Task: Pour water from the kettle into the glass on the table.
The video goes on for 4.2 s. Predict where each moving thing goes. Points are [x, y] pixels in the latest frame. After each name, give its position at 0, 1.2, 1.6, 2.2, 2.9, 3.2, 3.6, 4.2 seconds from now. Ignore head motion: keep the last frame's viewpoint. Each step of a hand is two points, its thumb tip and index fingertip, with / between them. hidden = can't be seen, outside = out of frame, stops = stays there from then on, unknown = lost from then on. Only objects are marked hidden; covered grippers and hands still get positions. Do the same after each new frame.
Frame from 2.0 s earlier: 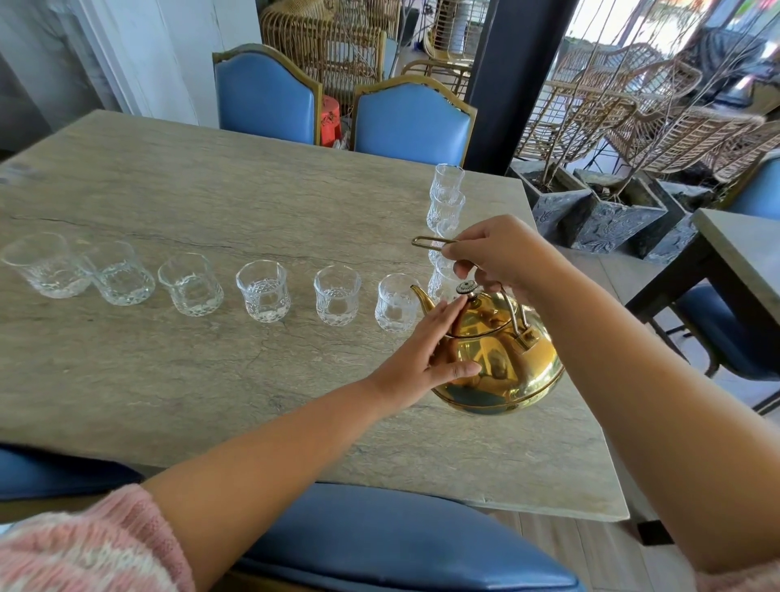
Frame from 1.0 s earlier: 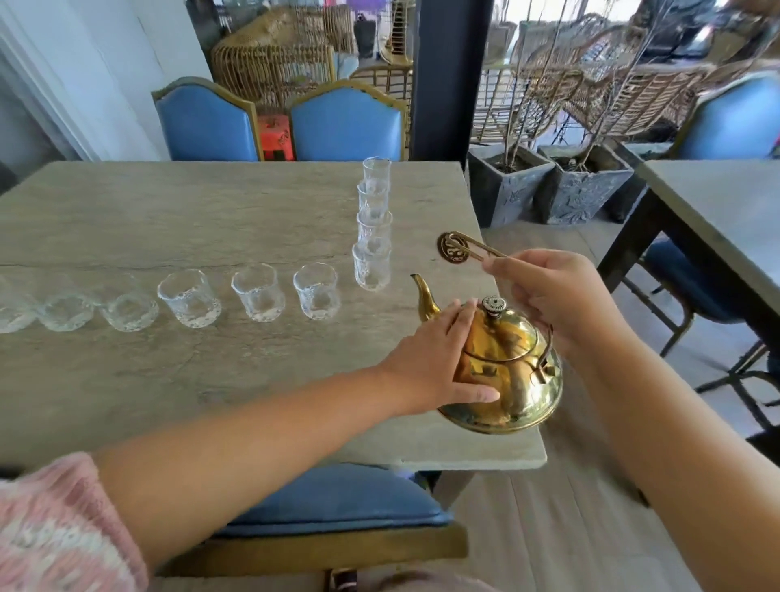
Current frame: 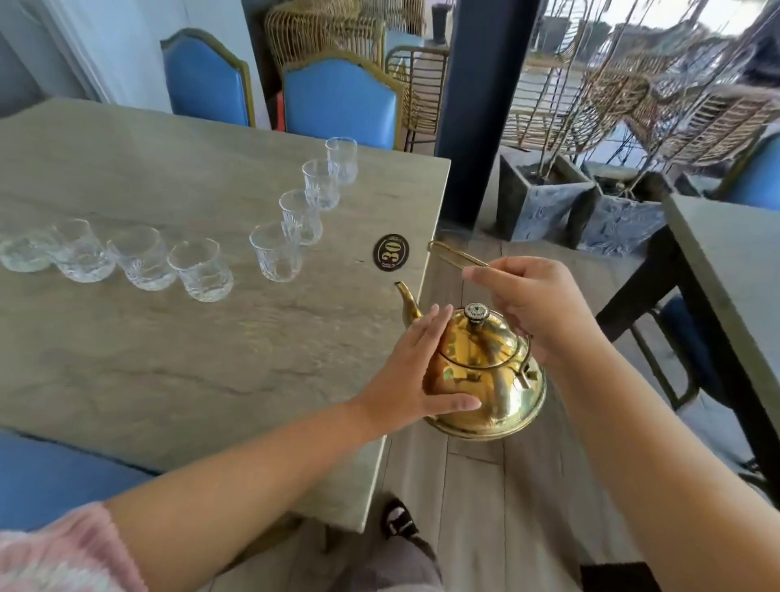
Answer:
gold metal kettle: [480, 369] [407, 207] [380, 197] [365, 192] stops
left hand: [479, 402]/[450, 304] [412, 231]/[366, 191] [387, 216]/[334, 187] [370, 217]/[329, 181] [370, 208]/[316, 189] [371, 204]/[316, 187] [372, 207]/[320, 181] [370, 210]/[322, 178]
right hand: [464, 269]/[470, 286] [349, 150]/[350, 162] [311, 141]/[314, 153] [281, 150]/[292, 164] [273, 149]/[288, 164] [273, 149]/[287, 164] [273, 150]/[289, 165] [276, 148]/[295, 163]

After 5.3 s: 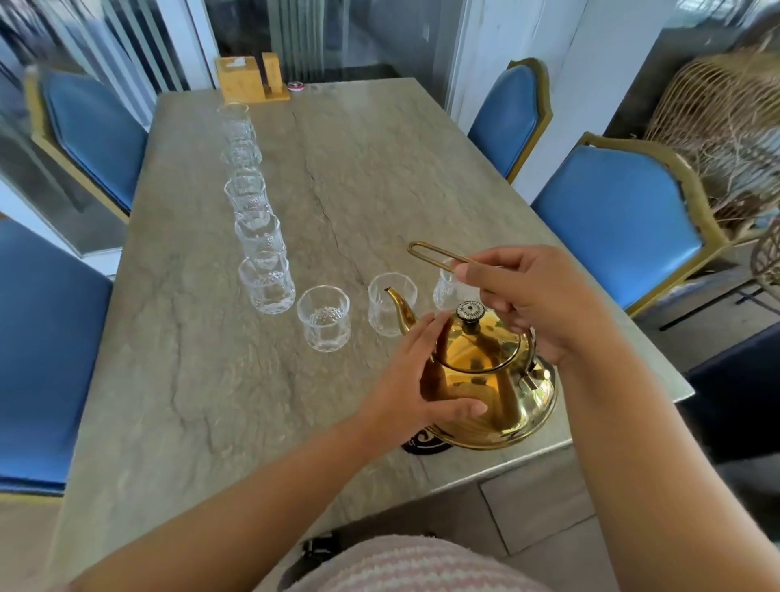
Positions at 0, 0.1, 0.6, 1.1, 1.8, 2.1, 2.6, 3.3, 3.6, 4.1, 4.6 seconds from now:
gold metal kettle: [483, 376] [502, 375] [525, 370] [487, 353] [476, 341] [478, 338] [479, 337] [478, 334] [479, 332] [479, 336] [508, 349]
left hand: [492, 406]/[452, 311] [511, 404]/[468, 310] [533, 398]/[483, 308] [488, 375]/[463, 290] [469, 363]/[446, 292] [475, 356]/[449, 287] [470, 358]/[448, 286] [468, 354]/[446, 284] [470, 352]/[446, 283] [466, 358]/[447, 288] [519, 373]/[480, 285]
right hand: [455, 269]/[451, 272] [475, 268]/[470, 272] [494, 265]/[488, 271] [444, 247]/[440, 238] [410, 229]/[410, 235] [409, 230]/[410, 239] [406, 229]/[407, 239] [403, 231]/[404, 242] [402, 227]/[402, 238] [409, 228]/[407, 229] [489, 247]/[484, 237]

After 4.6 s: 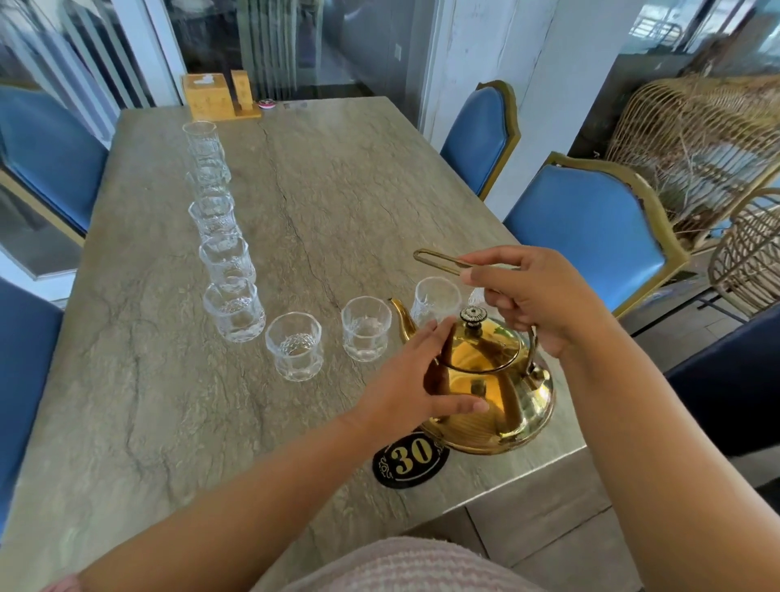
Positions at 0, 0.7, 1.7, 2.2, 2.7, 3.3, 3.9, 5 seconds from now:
gold metal kettle: [484, 380] [607, 375] [559, 326] [557, 321] [555, 317] [552, 315] [550, 322] [631, 337]
left hand: [496, 404]/[455, 310] [613, 397]/[553, 308] [560, 337]/[513, 282] [557, 331]/[515, 276] [545, 330]/[519, 274] [542, 329]/[525, 274] [537, 337]/[521, 279] [626, 352]/[575, 282]
right hand: [461, 275]/[456, 264] [584, 273]/[568, 264] [488, 237]/[479, 236] [480, 237]/[473, 240] [471, 236]/[465, 239] [467, 234]/[462, 240] [469, 237]/[461, 240] [601, 239]/[585, 233]

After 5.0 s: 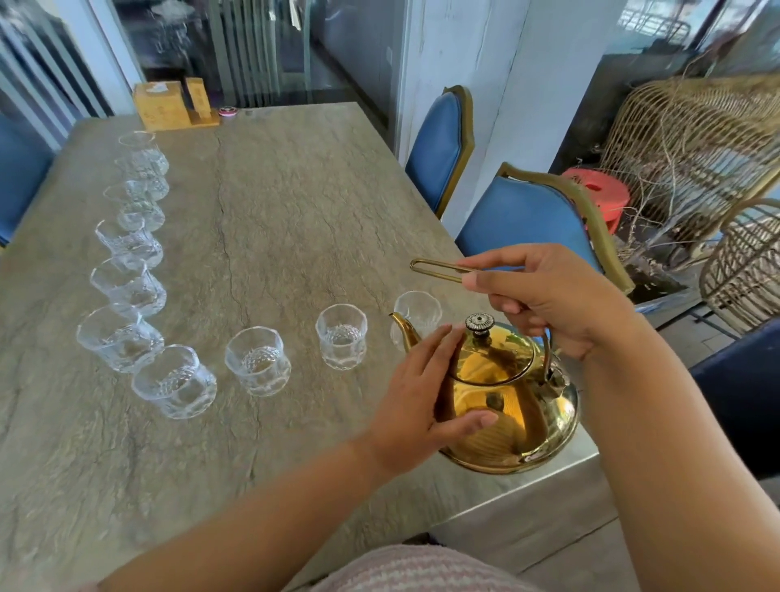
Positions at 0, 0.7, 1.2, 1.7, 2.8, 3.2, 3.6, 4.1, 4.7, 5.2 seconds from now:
gold metal kettle: [500, 394] [524, 354] [529, 341] [531, 334] [530, 326] [530, 323] [529, 323] [526, 324] [536, 341] [553, 369]
left hand: [497, 411]/[461, 321] [510, 393]/[494, 305] [523, 380]/[490, 299] [535, 368]/[488, 291] [537, 357]/[483, 288] [536, 356]/[482, 287] [538, 354]/[479, 286] [533, 355]/[476, 287] [526, 380]/[496, 296] [529, 371]/[492, 315]
right hand: [462, 280]/[451, 270] [463, 248]/[458, 248] [446, 250]/[441, 254] [442, 254]/[438, 258] [431, 256]/[429, 261] [430, 257]/[428, 263] [428, 257]/[427, 262] [422, 257]/[420, 261] [462, 251]/[457, 254] [521, 274]/[509, 286]

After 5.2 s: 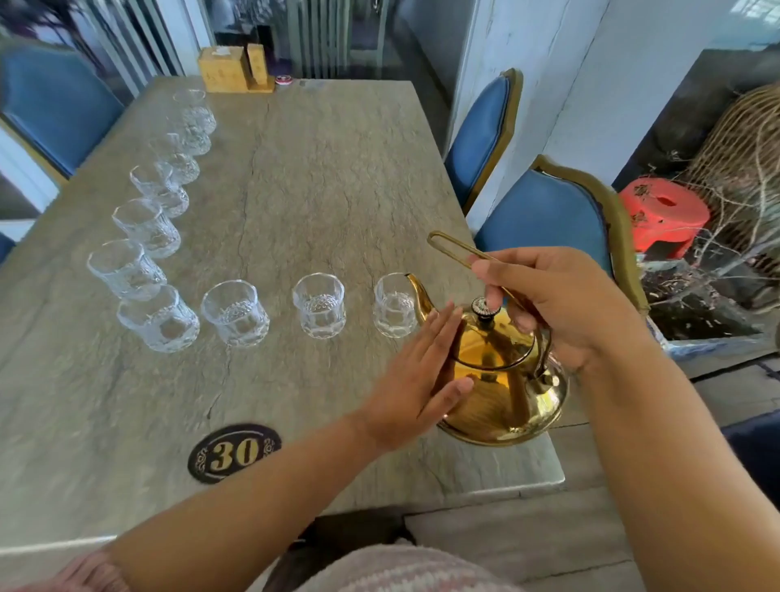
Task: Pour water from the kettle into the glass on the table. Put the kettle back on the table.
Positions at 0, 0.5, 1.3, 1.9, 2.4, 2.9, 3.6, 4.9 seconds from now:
gold metal kettle: [496, 371] [325, 467] outside outside outside outside outside [89, 52]
left hand: [471, 369]/[455, 304] [309, 433]/[312, 371] outside outside outside outside outside [103, 43]/[129, 47]
right hand: [474, 260]/[463, 272] [279, 354]/[286, 361] outside outside outside outside outside outside/[102, 10]

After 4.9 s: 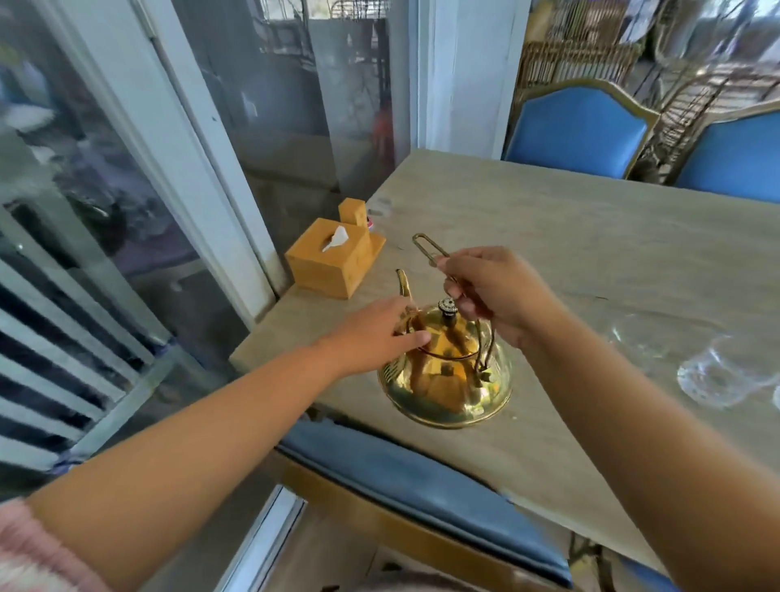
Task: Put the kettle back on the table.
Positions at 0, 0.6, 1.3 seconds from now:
gold metal kettle: [445, 360] [392, 330] [390, 330]
left hand: [431, 330]/[424, 306] [384, 294]/[385, 287] [382, 297]/[382, 285]
right hand: [439, 263]/[431, 279] [385, 274]/[396, 251] [379, 284]/[391, 259]

